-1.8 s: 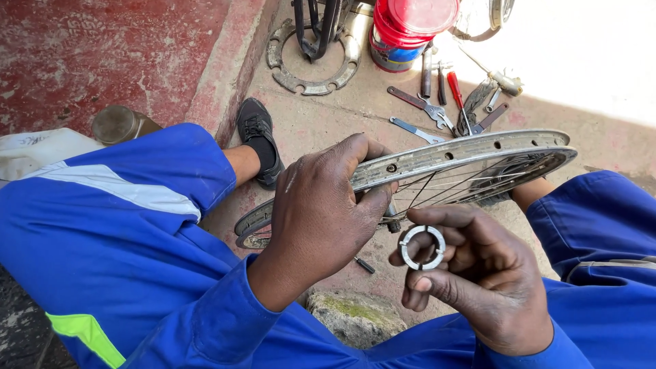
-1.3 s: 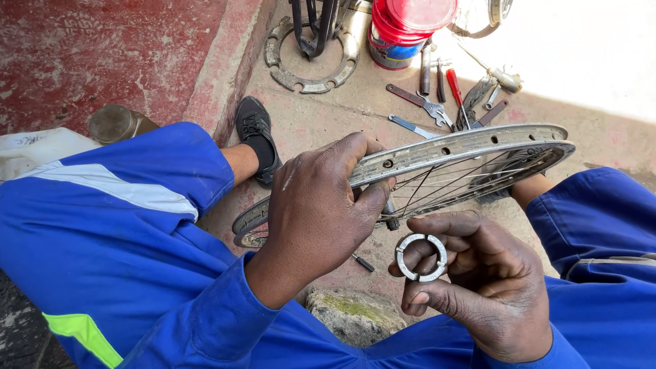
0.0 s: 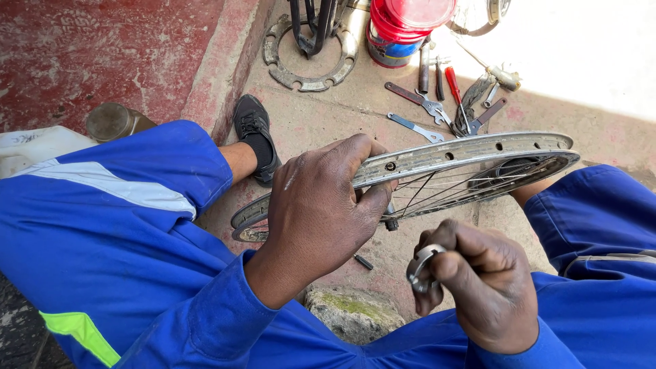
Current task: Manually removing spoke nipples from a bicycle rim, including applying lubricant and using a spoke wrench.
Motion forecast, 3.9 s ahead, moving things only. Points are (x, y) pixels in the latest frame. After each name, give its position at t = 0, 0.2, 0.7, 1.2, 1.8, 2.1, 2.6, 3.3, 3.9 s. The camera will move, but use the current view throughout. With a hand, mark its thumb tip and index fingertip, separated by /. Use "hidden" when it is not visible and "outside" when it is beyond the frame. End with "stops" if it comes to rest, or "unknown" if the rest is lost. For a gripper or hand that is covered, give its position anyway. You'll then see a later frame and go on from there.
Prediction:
silver spoked bicycle wheel: (401, 191) (402, 191) (400, 191) (401, 191) (401, 191) (400, 190) (398, 190) (385, 191) (373, 180)
round metal spoke wrench: (424, 268) (420, 248) (419, 246) (422, 246) (416, 245) (414, 246) (408, 220) (398, 158) (363, 145)
left hand: (387, 186)/(372, 166) (389, 185)/(374, 170) (388, 186)/(370, 169) (386, 185)/(369, 171) (386, 185)/(368, 170) (387, 185)/(369, 169) (382, 184)/(372, 164) (366, 169)/(372, 148) (340, 139)/(335, 103)
right hand: (432, 259)/(420, 260) (433, 236)/(411, 239) (433, 238)/(404, 214) (427, 262)/(409, 211) (416, 275)/(404, 212) (418, 278)/(403, 212) (412, 237)/(408, 208) (400, 160)/(414, 152) (374, 152)/(354, 131)

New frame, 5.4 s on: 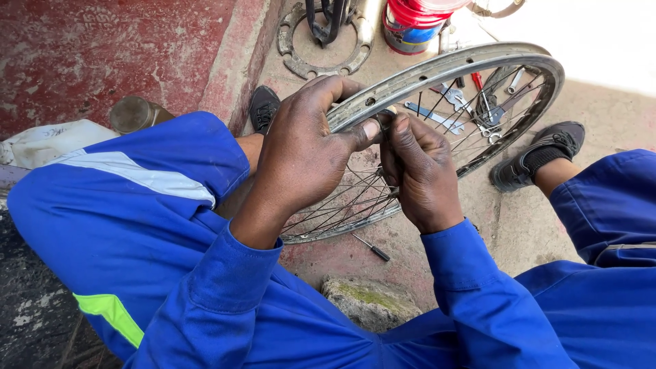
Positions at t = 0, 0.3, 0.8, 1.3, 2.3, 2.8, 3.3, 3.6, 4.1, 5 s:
left hand: (368, 132)/(363, 104) (367, 128)/(367, 115) (365, 122)/(363, 106) (370, 128)/(367, 105) (377, 129)/(363, 113) (376, 117)/(357, 107) (372, 119)/(354, 112) (392, 123)/(356, 109) (397, 126)/(359, 107) (389, 106)/(349, 105)
right hand: (402, 119)/(377, 128) (396, 119)/(373, 126) (370, 141)/(384, 111) (375, 139)/(388, 116) (394, 125)/(380, 134) (391, 128)/(411, 109) (390, 136)/(401, 112) (390, 133)/(378, 136) (365, 145)/(393, 116) (369, 141)/(385, 108)

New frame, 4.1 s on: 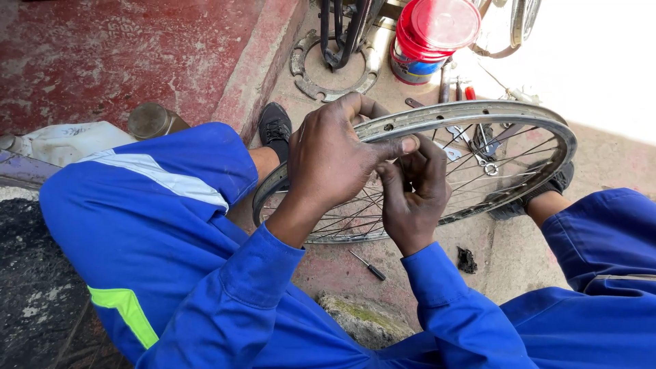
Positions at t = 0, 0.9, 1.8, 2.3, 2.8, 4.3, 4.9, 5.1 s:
silver spoked bicycle wheel: (395, 176) (395, 172) (385, 179) (389, 186) (384, 186) (406, 181) (413, 188) (410, 186)
left hand: (414, 147)/(378, 127) (407, 128)/(369, 124) (409, 143)/(375, 125) (404, 143)/(387, 132) (404, 142)/(385, 137) (418, 198)/(406, 173) (424, 204)/(417, 178) (423, 205)/(411, 178)
right hand: (380, 162)/(409, 138) (383, 158)/(401, 130) (403, 150)/(394, 160) (411, 147)/(419, 147) (405, 150)/(394, 145) (403, 217)/(424, 169) (438, 204)/(442, 188) (435, 204)/(448, 201)

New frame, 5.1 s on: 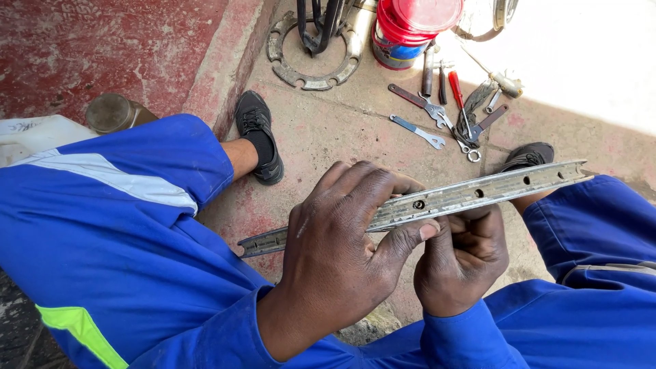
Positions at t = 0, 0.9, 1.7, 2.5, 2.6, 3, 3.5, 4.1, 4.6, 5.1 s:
silver spoked bicycle wheel: (413, 207) (411, 206) (413, 202) (413, 195) (413, 194) (415, 192) (425, 192) (410, 201) (402, 194) (386, 167)
round metal spoke wrench: hidden hidden hidden hidden hidden (417, 208) (445, 220) (467, 181) (483, 179) (397, 228)
left hand: (428, 229)/(414, 199) (423, 225)/(411, 197) (423, 215)/(406, 195) (413, 211)/(396, 188) (413, 211)/(396, 188) (416, 212)/(399, 190) (406, 205)/(386, 182) (397, 179)/(383, 155) (397, 158)/(379, 135) (362, 81)/(343, 58)
right hand: (435, 215)/(449, 212) (437, 215)/(437, 206) (415, 212)/(394, 208) (378, 236)/(376, 231) (376, 234)/(375, 231) (408, 229)/(409, 214) (437, 205)/(444, 207) (493, 192)/(473, 177) (487, 194)/(488, 188) (391, 237)/(401, 208)

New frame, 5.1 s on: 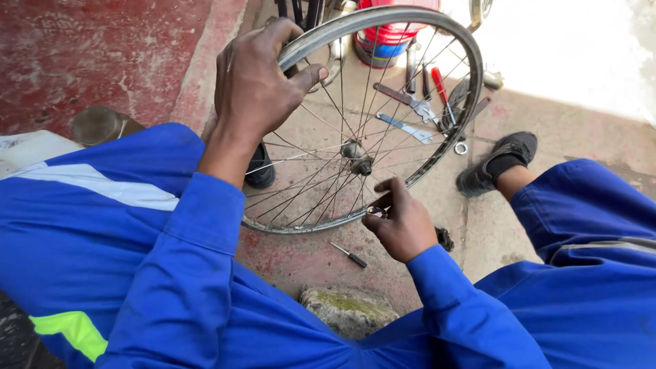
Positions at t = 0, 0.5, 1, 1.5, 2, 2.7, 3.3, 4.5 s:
round metal spoke wrench: (375, 211) (356, 215) (356, 212) (356, 210) (361, 207) (363, 204) (366, 191) (370, 135)
left hand: (323, 70)/(302, 49) (324, 72)/(304, 46) (321, 70)/(303, 51) (322, 71)/(303, 51) (321, 74)/(301, 46) (320, 74)/(301, 53) (326, 73)/(306, 54) (340, 82)/(348, 90)
right hand: (370, 220)/(378, 193) (351, 223)/(360, 166) (351, 221)/(360, 166) (352, 218)/(361, 165) (355, 215)/(362, 163) (356, 212)/(369, 164) (354, 196)/(372, 161) (332, 154)/(388, 114)

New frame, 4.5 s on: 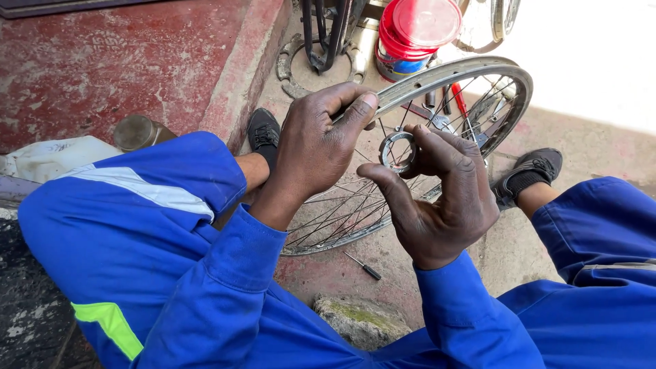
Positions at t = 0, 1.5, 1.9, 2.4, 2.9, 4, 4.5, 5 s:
silver spoked bicycle wheel: (383, 167) (378, 165) (384, 172) (393, 174) (391, 174) (386, 174) stops
round metal spoke wrench: (399, 152) (392, 171) (394, 134) (390, 137) (390, 136) (398, 141) (403, 151) (399, 144)
left hand: (371, 101)/(376, 107) (377, 105)/(378, 109) (372, 107)/(380, 111) (380, 110)/(382, 112) (381, 114)/(381, 110) (390, 119)/(399, 115) (398, 127)/(400, 122) (399, 125)/(393, 120)
right hand: (360, 168)/(417, 132) (354, 200)/(430, 155) (378, 149)/(405, 115) (389, 146)/(387, 126) (406, 141)/(396, 123) (387, 148)/(395, 128) (423, 142)/(399, 146) (401, 148)/(401, 127)

